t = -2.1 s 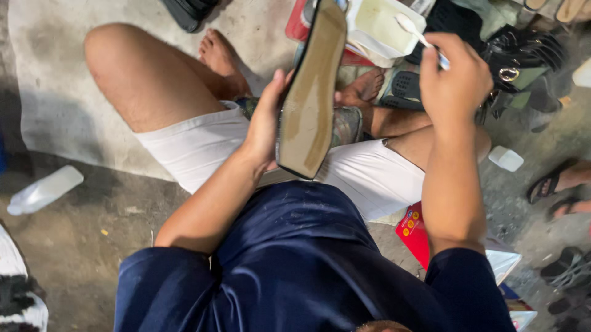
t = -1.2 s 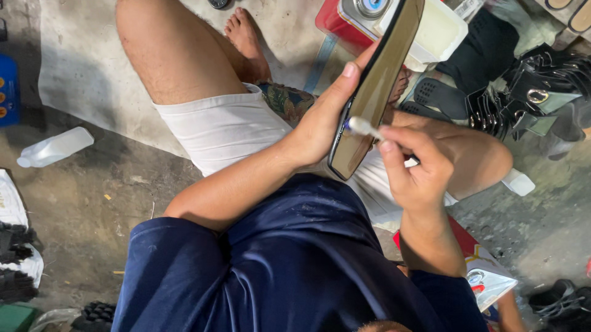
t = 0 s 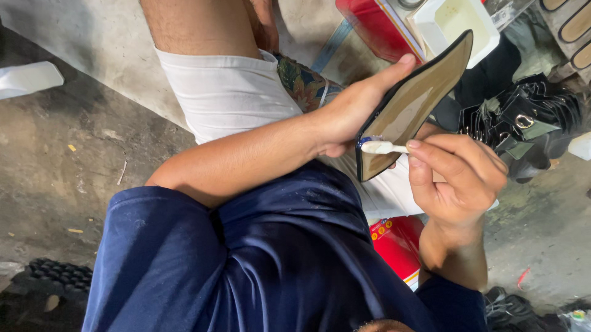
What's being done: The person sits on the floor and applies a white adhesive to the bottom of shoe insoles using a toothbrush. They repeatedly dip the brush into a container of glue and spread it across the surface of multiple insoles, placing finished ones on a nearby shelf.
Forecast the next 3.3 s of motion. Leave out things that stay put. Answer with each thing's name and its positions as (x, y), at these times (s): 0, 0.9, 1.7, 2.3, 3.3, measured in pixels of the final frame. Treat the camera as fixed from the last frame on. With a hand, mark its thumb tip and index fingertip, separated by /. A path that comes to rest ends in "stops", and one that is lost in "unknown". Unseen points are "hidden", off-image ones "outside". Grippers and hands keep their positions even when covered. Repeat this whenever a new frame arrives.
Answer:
white and blue toothbrush: (408, 150) (435, 138) (419, 142) (410, 151) (493, 221)
tan insole with black edge: (412, 106) (419, 97) (405, 102) (403, 111) (423, 91)
left hand: (409, 59)/(429, 107) (398, 53)/(432, 68) (391, 59)/(422, 88) (397, 70)/(431, 104) (402, 40)/(458, 69)
right hand: (412, 148)/(414, 143) (440, 141)/(445, 134) (419, 139)/(424, 141) (411, 151)/(414, 146) (466, 205)/(481, 183)

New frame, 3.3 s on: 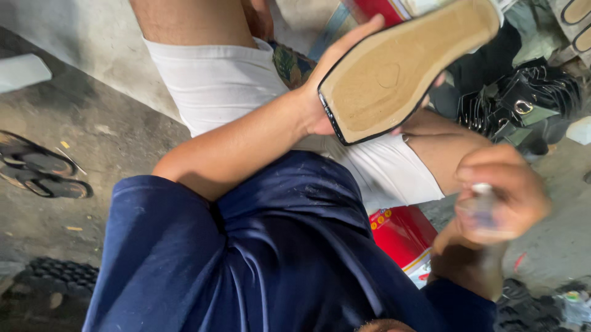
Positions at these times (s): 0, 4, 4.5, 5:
white and blue toothbrush: (482, 201) (355, 94) (362, 92) (358, 89)
right hand: (455, 186)/(469, 162) (357, 97)/(357, 95) (357, 91)/(362, 85) (356, 76)/(361, 75)

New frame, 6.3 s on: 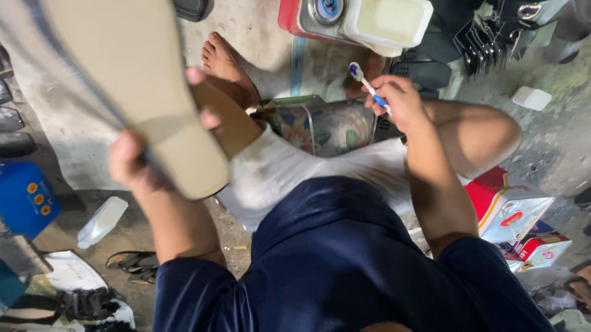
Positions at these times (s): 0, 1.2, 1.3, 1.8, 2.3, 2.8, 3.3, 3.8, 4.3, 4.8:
white and blue toothbrush: (372, 90) (408, 126) (404, 135) (388, 159) (377, 177) (378, 184) (464, 90) (429, 102) (430, 152) (424, 162)
stack of black-edged tan insoles: (120, 74) (350, 155) (351, 155) (341, 138) (316, 131) (318, 116) (323, 151) (314, 62) (332, 149) (351, 150)
tan insole with black edge: (134, 69) (368, 159) (369, 159) (358, 137) (334, 129) (332, 116) (332, 160) (320, 68) (354, 156) (372, 151)
left hand: (119, 142)/(163, 77) (339, 200)/(369, 150) (335, 198)/(369, 147) (315, 148)/(359, 126) (289, 110)/(345, 113) (291, 85)/(341, 85) (288, 134)/(360, 160) (349, 130)/(319, 88) (363, 177)/(350, 135) (366, 189)/(349, 139)
right hand: (377, 91)/(368, 88) (405, 129)/(409, 124) (402, 136)/(406, 133) (385, 156)/(388, 156) (376, 174)/(378, 175) (383, 183)/(383, 182) (422, 116)/(413, 80) (416, 104)/(421, 88) (421, 155)/(437, 148) (410, 160)/(426, 157)

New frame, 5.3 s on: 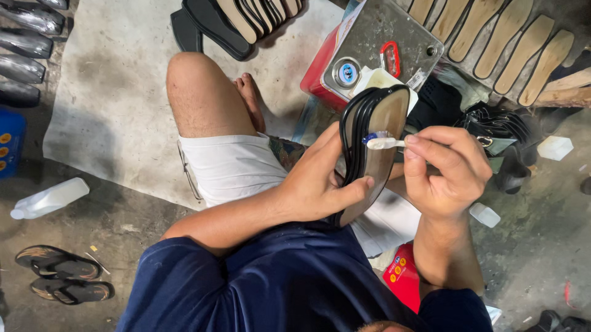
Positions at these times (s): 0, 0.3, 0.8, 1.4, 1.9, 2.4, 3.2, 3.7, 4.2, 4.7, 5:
white and blue toothbrush: (410, 144) (431, 152) (342, 153) (336, 153) (331, 153) (405, 160) (392, 168) (379, 189) (370, 208) (365, 205) (361, 211)
stack of black-edged tan insoles: (366, 150) (339, 140) (274, 134) (264, 108) (272, 123) (303, 130) (350, 174) (350, 158) (345, 156) stops
tan insole with black edge: (380, 152) (349, 139) (269, 129) (267, 108) (277, 121) (313, 130) (361, 177) (362, 160) (358, 158) (355, 157) (351, 157)
left hand: (367, 184)/(367, 126) (335, 139)/(344, 115) (245, 116)/(278, 119) (246, 96)/(283, 116) (257, 111)/(291, 120) (296, 117)/(316, 119) (349, 171)/(362, 144) (348, 154)/(350, 123) (343, 145)/(343, 113) (338, 136)/(347, 116) (335, 129)/(345, 110)
right hand: (408, 143)/(414, 138) (423, 151)/(430, 144) (344, 149)/(344, 143) (314, 140)/(314, 139) (333, 145)/(326, 143) (407, 164)/(402, 152) (396, 169)/(395, 161) (380, 186)/(379, 180) (375, 202)/(372, 196) (369, 201)/(367, 197) (364, 208)/(362, 203)

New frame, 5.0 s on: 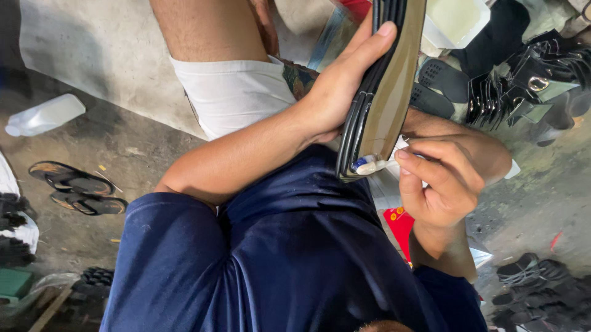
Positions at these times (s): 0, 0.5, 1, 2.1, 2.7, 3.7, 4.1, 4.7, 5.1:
white and blue toothbrush: (399, 160) (398, 157) (400, 153) (403, 195) (402, 169) (576, 145) outside outside outside
stack of black-edged tan insoles: (383, 78) (384, 89) (380, 106) (366, 84) (368, 48) (399, 16) (444, 115) (488, 71) (465, 64)
tan insole with black edge: (397, 81) (398, 92) (396, 107) (375, 78) (377, 50) outside (444, 97) (388, 37) hidden
left hand: (386, 31)/(402, 3) (395, 46)/(410, 42) (399, 57)/(418, 95) (366, 12)/(425, 38) outside/(410, 26) (377, 62)/outside outside/(447, 42) outside unknown
right hand: (403, 156)/(402, 150) (403, 151)/(400, 146) (410, 147)/(401, 142) (417, 185)/(405, 176) (422, 176)/(415, 161) (519, 160)/(541, 141) (585, 95)/outside outside (586, 75)/outside

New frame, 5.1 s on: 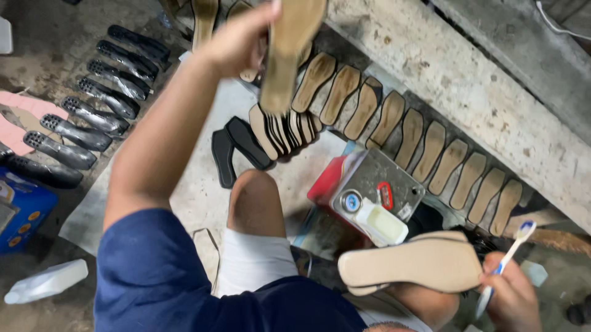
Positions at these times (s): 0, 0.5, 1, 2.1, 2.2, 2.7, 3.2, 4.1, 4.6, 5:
white and blue toothbrush: (503, 266) (495, 285) (438, 239) (418, 246) (425, 251) (424, 286) (418, 283) (405, 311) (395, 317) (385, 326)
stack of black-edged tan insoles: (413, 264) (406, 276) (357, 239) (336, 274) (337, 266) (368, 278) (393, 303) (384, 285) (373, 274) (362, 269)
tan insole with black edge: (290, 41) outside hidden hidden hidden hidden hidden hidden hidden hidden
left hand: (286, 39)/(281, 44) outside (353, 163)/(358, 174) (326, 256)/(349, 275) (325, 252)/(349, 267) (353, 278)/(366, 268) (386, 312)/(386, 275) (371, 280)/(379, 256) (362, 259)/(369, 241) (348, 241)/(373, 256)
right hand: (485, 275)/(487, 267) (462, 286)/(468, 277) (424, 253)/(429, 240) (422, 253)/(418, 244) (430, 260)/(425, 252) (426, 290)/(426, 280) (419, 286)/(423, 280) (407, 310)/(408, 307) (395, 320)/(397, 319) (387, 326)/(387, 323)

